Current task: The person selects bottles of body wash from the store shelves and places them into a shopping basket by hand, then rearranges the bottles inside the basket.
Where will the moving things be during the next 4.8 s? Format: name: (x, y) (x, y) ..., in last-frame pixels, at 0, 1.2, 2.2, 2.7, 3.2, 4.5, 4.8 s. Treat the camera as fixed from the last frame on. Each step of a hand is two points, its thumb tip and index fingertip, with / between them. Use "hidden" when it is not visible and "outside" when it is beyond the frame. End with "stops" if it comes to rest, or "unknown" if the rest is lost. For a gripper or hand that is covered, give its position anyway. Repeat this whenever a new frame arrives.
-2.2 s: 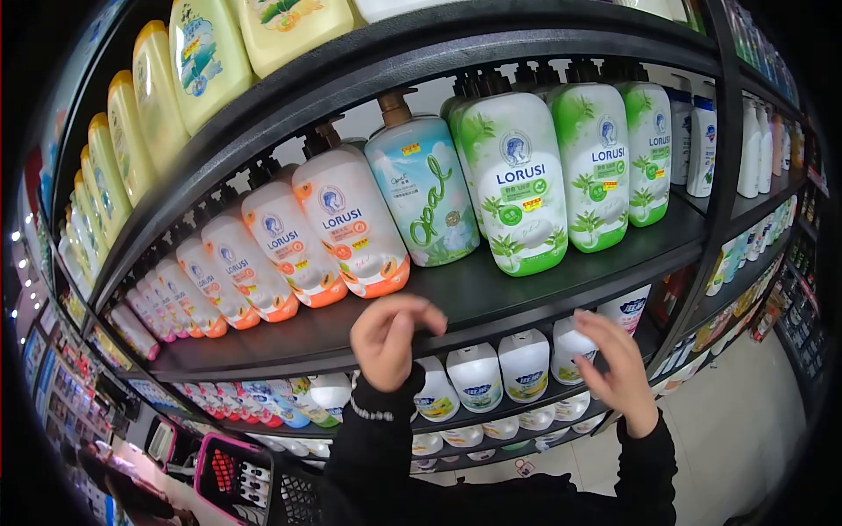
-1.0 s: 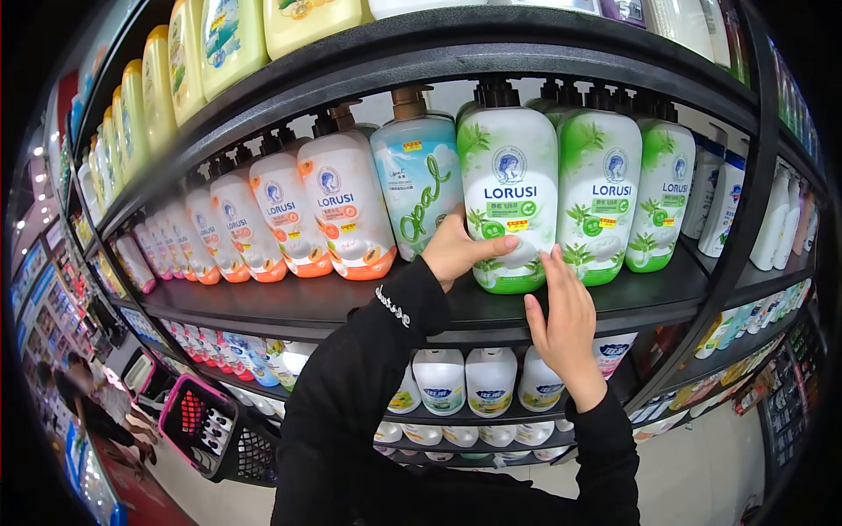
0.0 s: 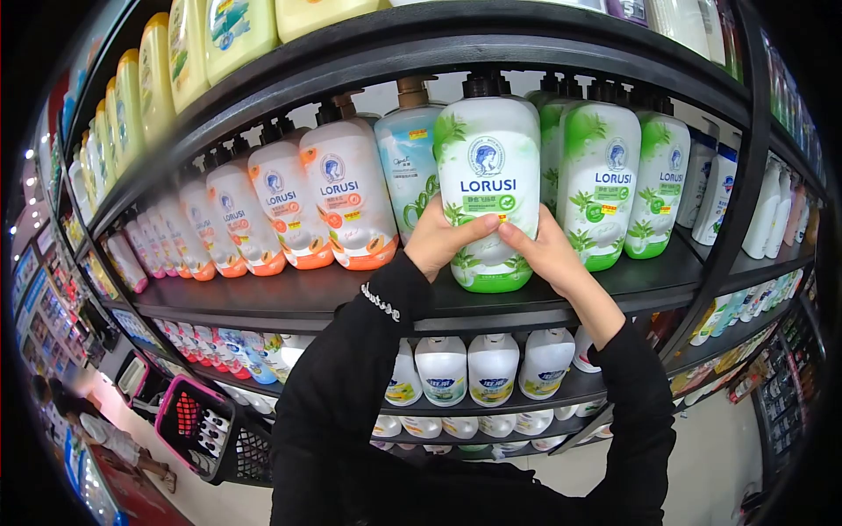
green and white LORUSI pump bottle: (488, 191) (319, 335) (173, 422) (172, 507) (155, 504) (153, 434) (173, 426)
left hand: (496, 219)/(495, 194) (325, 400)/(324, 330) (176, 469)/(173, 423) outside/(175, 501) outside/(154, 500) (160, 453)/(161, 435) (181, 442)/(182, 425)
right hand: (499, 225)/(506, 207) (341, 407)/(377, 339) (191, 482)/(199, 432) outside/(191, 519) outside/(169, 510) (140, 433)/(143, 414) (160, 423)/(164, 408)

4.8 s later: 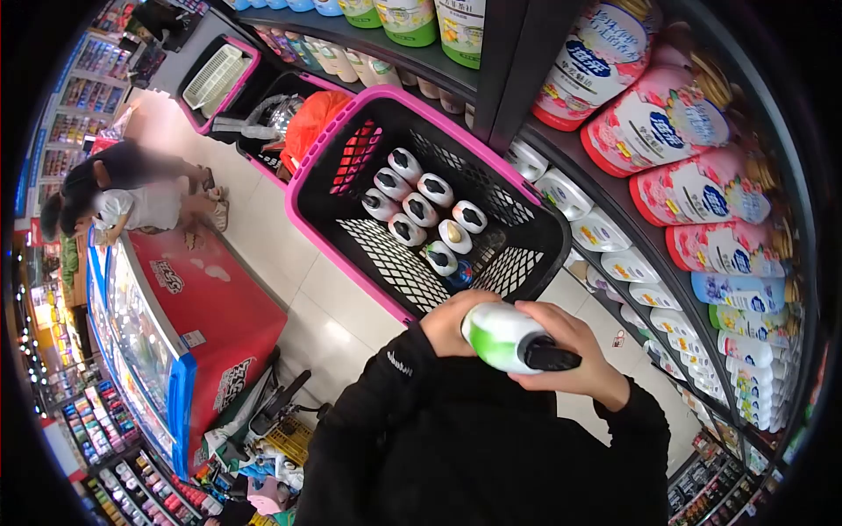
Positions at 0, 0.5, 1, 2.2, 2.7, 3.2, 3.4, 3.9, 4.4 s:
green and white LORUSI pump bottle: (507, 337) (493, 252) (488, 258) (504, 235) (498, 241) stops
left hand: (490, 348)/(497, 300) (480, 289)/(472, 272) (480, 281)/(481, 263) (488, 257)/(494, 251) (482, 247)/(489, 252) (458, 267)/(455, 269) (439, 281)/(443, 269) (493, 357)/(497, 347) (564, 480)/(569, 474)
right hand: (521, 378)/(521, 312) (490, 273)/(523, 245) (480, 257)/(509, 257) (492, 238)/(511, 243) (482, 247)/(506, 254) (455, 276)/(456, 275) (446, 283)/(451, 275) (510, 405)/(525, 391) (544, 498)/(561, 486)

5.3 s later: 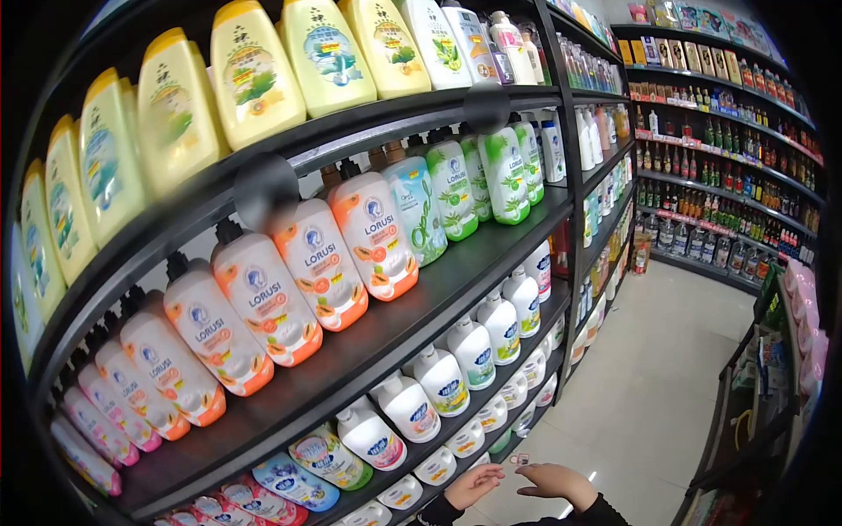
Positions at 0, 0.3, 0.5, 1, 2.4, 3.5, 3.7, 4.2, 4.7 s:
green and white LORUSI pump bottle: (504, 172) (504, 172) (504, 172) (504, 172) (505, 174) (511, 174) (519, 174) (540, 209) (565, 272)
left hand: (496, 482)/(503, 468) (499, 436)/(502, 423) (512, 397)/(512, 385) (548, 272)/(547, 262) (524, 179)/(505, 171) (523, 178)/(505, 171) (529, 172)/(516, 170) (558, 221)/(531, 214) (598, 317)/(557, 283)
right hand: (518, 494)/(518, 473) (528, 461)/(523, 445) (542, 414)/(532, 403) (581, 264)/(570, 252) (524, 204)/(518, 186) (523, 186)/(510, 183) (530, 182)/(519, 182) (559, 232)/(542, 219) (597, 326)/(566, 277)

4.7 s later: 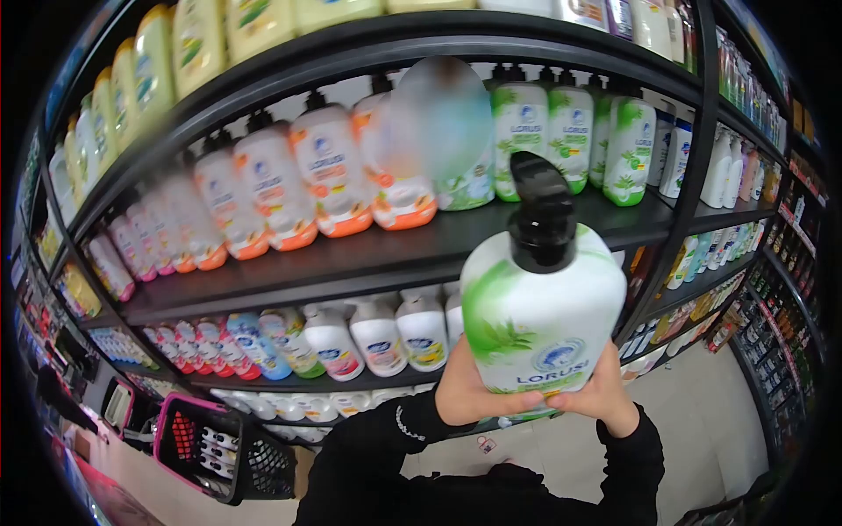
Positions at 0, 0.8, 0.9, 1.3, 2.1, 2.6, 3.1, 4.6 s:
green and white LORUSI pump bottle: (541, 313) (299, 519) (297, 524) outside outside (143, 515) (139, 506) (202, 452)
left hand: (537, 401)/(528, 319) outside/(275, 486) outside/(278, 498) outside outside outside/(159, 509) outside/(154, 502) (208, 468)/(211, 453)
right hand: (542, 406)/(565, 317) outside/(345, 500) outside/(343, 511) outside unknown

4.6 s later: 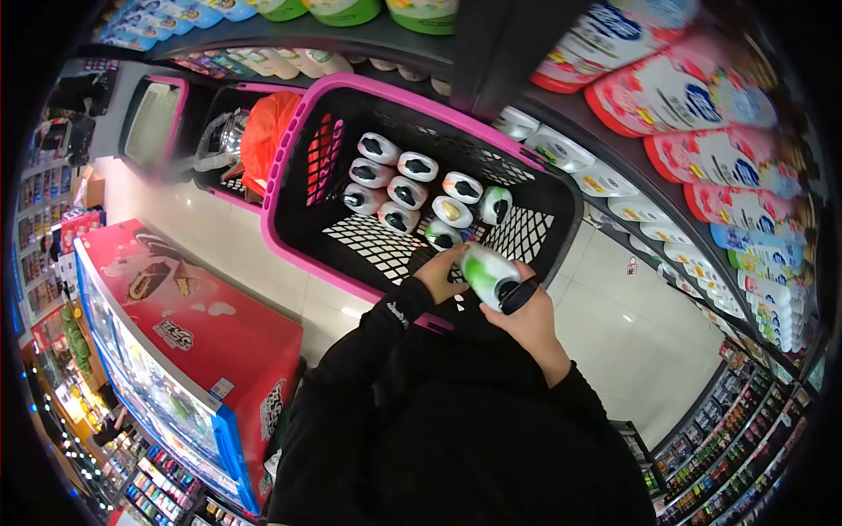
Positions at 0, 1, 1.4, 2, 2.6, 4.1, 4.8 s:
green and white LORUSI pump bottle: (493, 276) (484, 244) (483, 240) (482, 244) stops
left hand: (467, 288)/(469, 248) (473, 247)/(474, 245) (475, 242)/(478, 239) (472, 253)/(474, 244) (477, 265)/(472, 257) (438, 350)/(449, 329) (416, 398)/(424, 376)
right hand: (486, 308)/(515, 263) (471, 246)/(491, 243) (467, 243)/(481, 240) (479, 248)/(486, 244) (454, 280)/(455, 271) (459, 406)/(472, 384) (446, 443)/(452, 425)

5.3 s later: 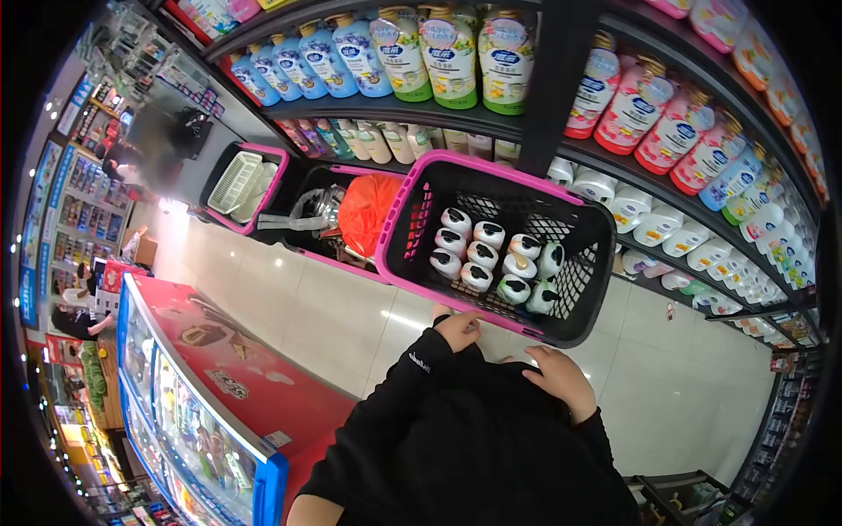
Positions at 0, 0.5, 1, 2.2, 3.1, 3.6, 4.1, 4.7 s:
pink and white pump bottle: (457, 221) (457, 221) (457, 221) (462, 227) (458, 220) (468, 208) (462, 278) (574, 367)
left hand: (478, 332)/(483, 316) (437, 257)/(440, 249) (446, 237)/(442, 232) (448, 222)/(446, 221) (444, 231)/(441, 217) (451, 226)/(442, 185) (449, 297)/(461, 261) (546, 410)/(565, 341)
right hand: (526, 375)/(530, 352) (462, 292)/(465, 275) (469, 241)/(474, 227) (460, 232)/(458, 207) (458, 224)/(462, 204) (468, 213)/(475, 184) (463, 286)/(467, 239) (589, 439)/(644, 340)

